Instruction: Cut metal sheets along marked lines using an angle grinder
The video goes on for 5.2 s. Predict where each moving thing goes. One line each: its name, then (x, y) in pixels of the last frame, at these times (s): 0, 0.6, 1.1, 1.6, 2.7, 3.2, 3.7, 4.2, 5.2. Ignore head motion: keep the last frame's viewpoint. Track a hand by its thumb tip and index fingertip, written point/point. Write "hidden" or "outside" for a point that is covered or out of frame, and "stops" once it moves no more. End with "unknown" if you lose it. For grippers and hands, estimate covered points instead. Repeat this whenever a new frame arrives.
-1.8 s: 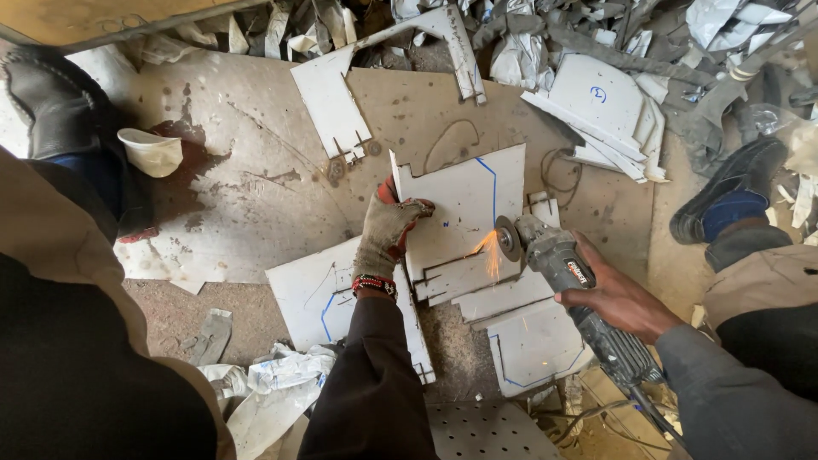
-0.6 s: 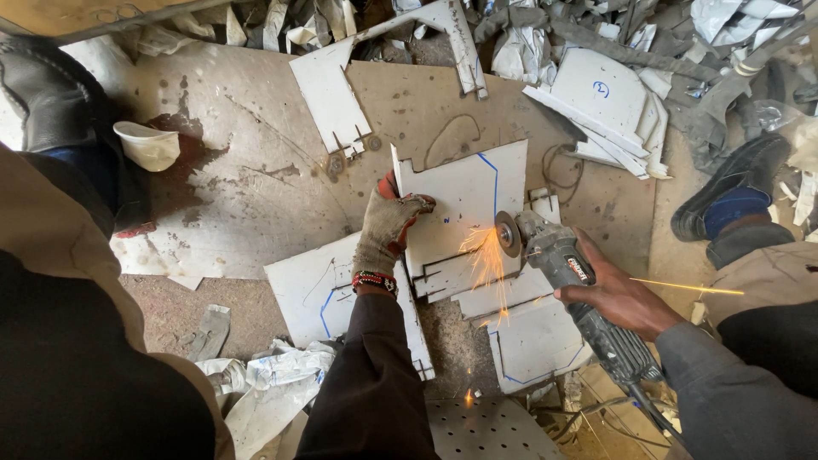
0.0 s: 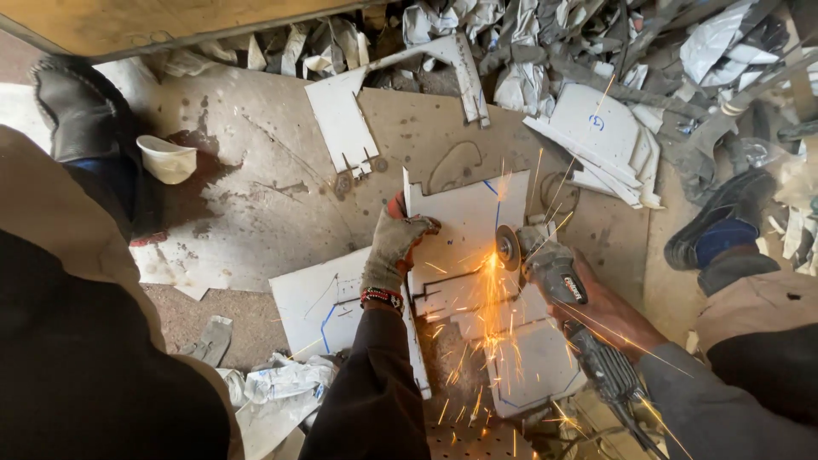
angle grinder: (575, 307) (574, 295) (575, 285) (574, 286) (568, 314) (567, 303) stops
right hand: (556, 312)/(577, 250) (545, 301)/(578, 238) (558, 289)/(586, 232) (551, 303)/(583, 241) (543, 305)/(562, 253) (546, 304)/(578, 251) (549, 308)/(575, 250) (544, 306)/(574, 248) (546, 294)/(571, 244)

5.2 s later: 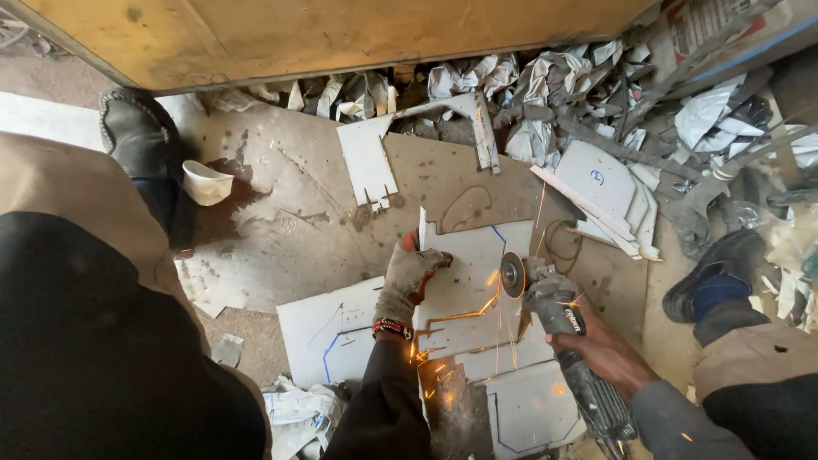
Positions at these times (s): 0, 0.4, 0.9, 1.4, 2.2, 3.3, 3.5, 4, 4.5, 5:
angle grinder: (573, 342) (571, 335) (574, 329) (574, 327) (642, 396) (595, 385) (596, 386) (593, 386) (592, 385) (588, 380)
left hand: (445, 255)/(444, 244) (447, 257)/(444, 235) (446, 257)/(445, 240) (445, 258)/(446, 236) (493, 241)/(501, 209) (467, 259)/(474, 230) (467, 259)/(474, 229) (469, 264)/(478, 234) (469, 263)/(480, 237) (470, 262)/(478, 242)
right hand: (550, 333)/(573, 286) (549, 329)/(578, 278) (551, 321)/(583, 270) (549, 321)/(582, 269) (630, 383)/(663, 309) (575, 380)/(596, 312) (572, 381)/(593, 314) (566, 383)/(588, 311) stops

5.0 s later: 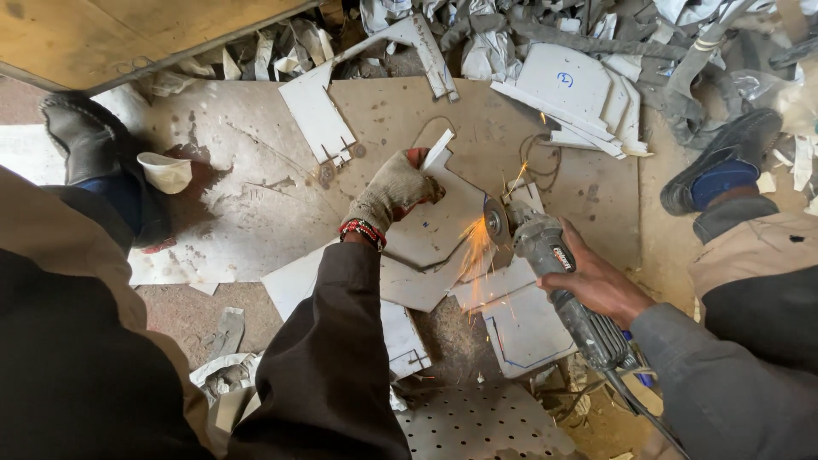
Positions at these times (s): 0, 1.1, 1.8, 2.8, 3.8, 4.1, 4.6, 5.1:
angle grinder: (569, 285) (571, 278) (565, 285) (565, 283) (564, 282) (567, 280) (672, 296) (779, 297)
white metal sheet with notched flange: (438, 221) (441, 225) (440, 231) (437, 227) (441, 228) (441, 222) (442, 209) (475, 222)
left hand: (436, 194)/(442, 174) (438, 203)/(445, 175) (439, 199)/(447, 170) (440, 207)/(448, 176) (439, 202)/(446, 172) (440, 199)/(446, 170) (446, 204)/(462, 190) (471, 188)/(462, 182)
right hand: (541, 287)/(566, 219) (544, 277)/(569, 210) (536, 287)/(560, 217) (540, 288)/(552, 228) (543, 277)/(566, 217) (545, 274)/(569, 211) (659, 256)/(677, 181) (797, 264)/outside

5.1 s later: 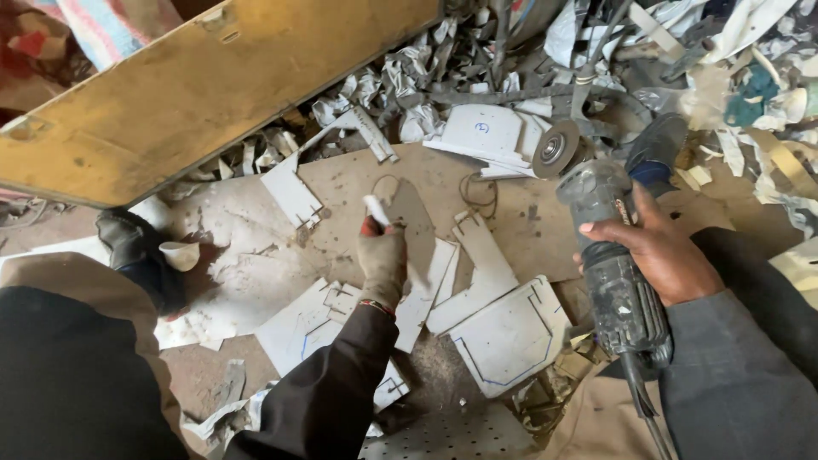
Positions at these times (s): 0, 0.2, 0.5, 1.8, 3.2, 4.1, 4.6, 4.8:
angle grinder: (611, 256) (665, 244) (681, 239) (634, 242) (655, 247) (692, 254) (723, 266) (703, 254)
white metal sheet with notched flange: (399, 245) (447, 223) (481, 128) (472, 143) stops
L-shaped white metal offcut: (412, 317) (412, 317) (412, 317) (423, 298) (452, 311) (439, 314) stops
rectangular white sheet with blue outline: (509, 337) (509, 337) (509, 337) (509, 337) (509, 337) (511, 333) (544, 319) (510, 289)
left hand: (400, 222)/(395, 218) (431, 199)/(404, 199) (476, 167)/(460, 144) (428, 313)/(399, 285) (458, 329)/(427, 349) (463, 349)/(466, 358) (511, 311)/(510, 312) (453, 285)/(460, 277)
right hand: (597, 224)/(629, 172) (657, 206)/(699, 156) (672, 205)/(707, 152) (611, 213)/(617, 164) (628, 209)/(638, 174) (670, 218)/(673, 180) (704, 229)/(716, 181) (682, 221)/(684, 168)

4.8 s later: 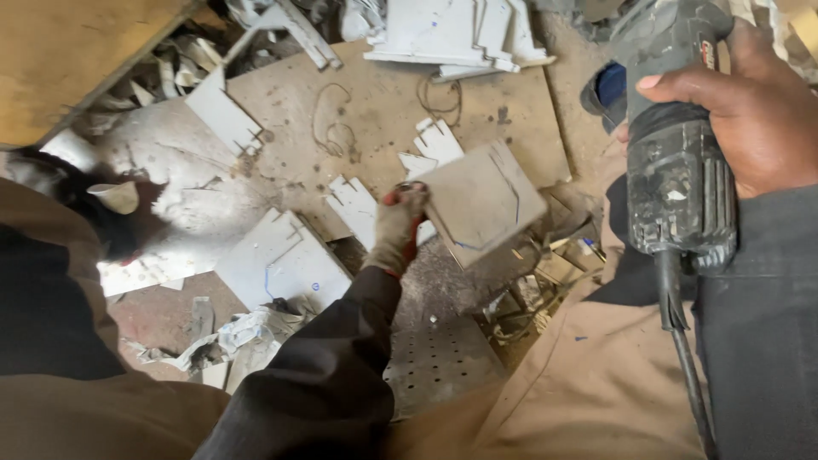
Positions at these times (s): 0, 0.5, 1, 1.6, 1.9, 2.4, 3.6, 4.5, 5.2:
angle grinder: (675, 128) (579, 126) (520, 147) (510, 161) (461, 231) (421, 243) (416, 243) (408, 240) (408, 243)
rectangular white sheet with blue outline: (481, 203) (359, 191) (359, 188) (364, 182) (346, 163) (395, 158) (413, 153) (408, 153) (390, 157)
left hand: (417, 203)/(424, 194) (351, 236)/(365, 247) (372, 214)/(358, 231) (351, 193)/(351, 194) (355, 195)/(335, 185) (363, 188)/(382, 180) (379, 192)/(403, 183) (375, 190)/(396, 180) (362, 181)/(379, 173)
right hand: (652, 85)/(662, 11) (540, 83)/(553, 19) (480, 124)/(526, 42) (472, 140)/(505, 61) (416, 236)/(445, 166) (388, 260)/(398, 198) (385, 263)/(401, 201) (371, 255)/(392, 194) (374, 261)/(389, 199)

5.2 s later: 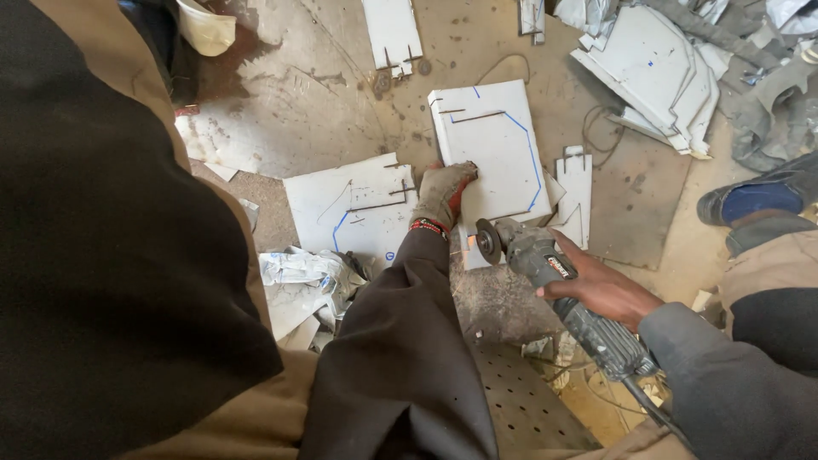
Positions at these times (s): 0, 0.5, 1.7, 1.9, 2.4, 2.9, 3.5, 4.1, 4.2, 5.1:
angle grinder: (573, 294) (607, 272) (603, 246) (603, 242) (607, 239) (606, 240) (601, 242) (600, 230) (600, 229) (596, 255)
rectangular white sheet with blue outline: (491, 153) (451, 152) (438, 134) (439, 134) (450, 132) (452, 133) (453, 135) (458, 137) (457, 141) (455, 149)
left hand: (447, 159)/(463, 159) (449, 172)/(435, 167) (424, 184)/(398, 170) (423, 186)/(398, 171) (423, 182)/(425, 170) (417, 179)/(431, 175) (415, 176)/(430, 173) (430, 172)/(446, 176) (432, 177)/(447, 180) (450, 189)/(439, 181)
right hand: (535, 297)/(550, 229) (586, 253)/(611, 222) (578, 234)/(605, 195) (575, 231)/(602, 188) (574, 230)/(601, 178) (571, 232)/(600, 180) (572, 227)/(601, 179) (569, 219)/(607, 172) (567, 219)/(608, 171) (572, 241)/(594, 199)

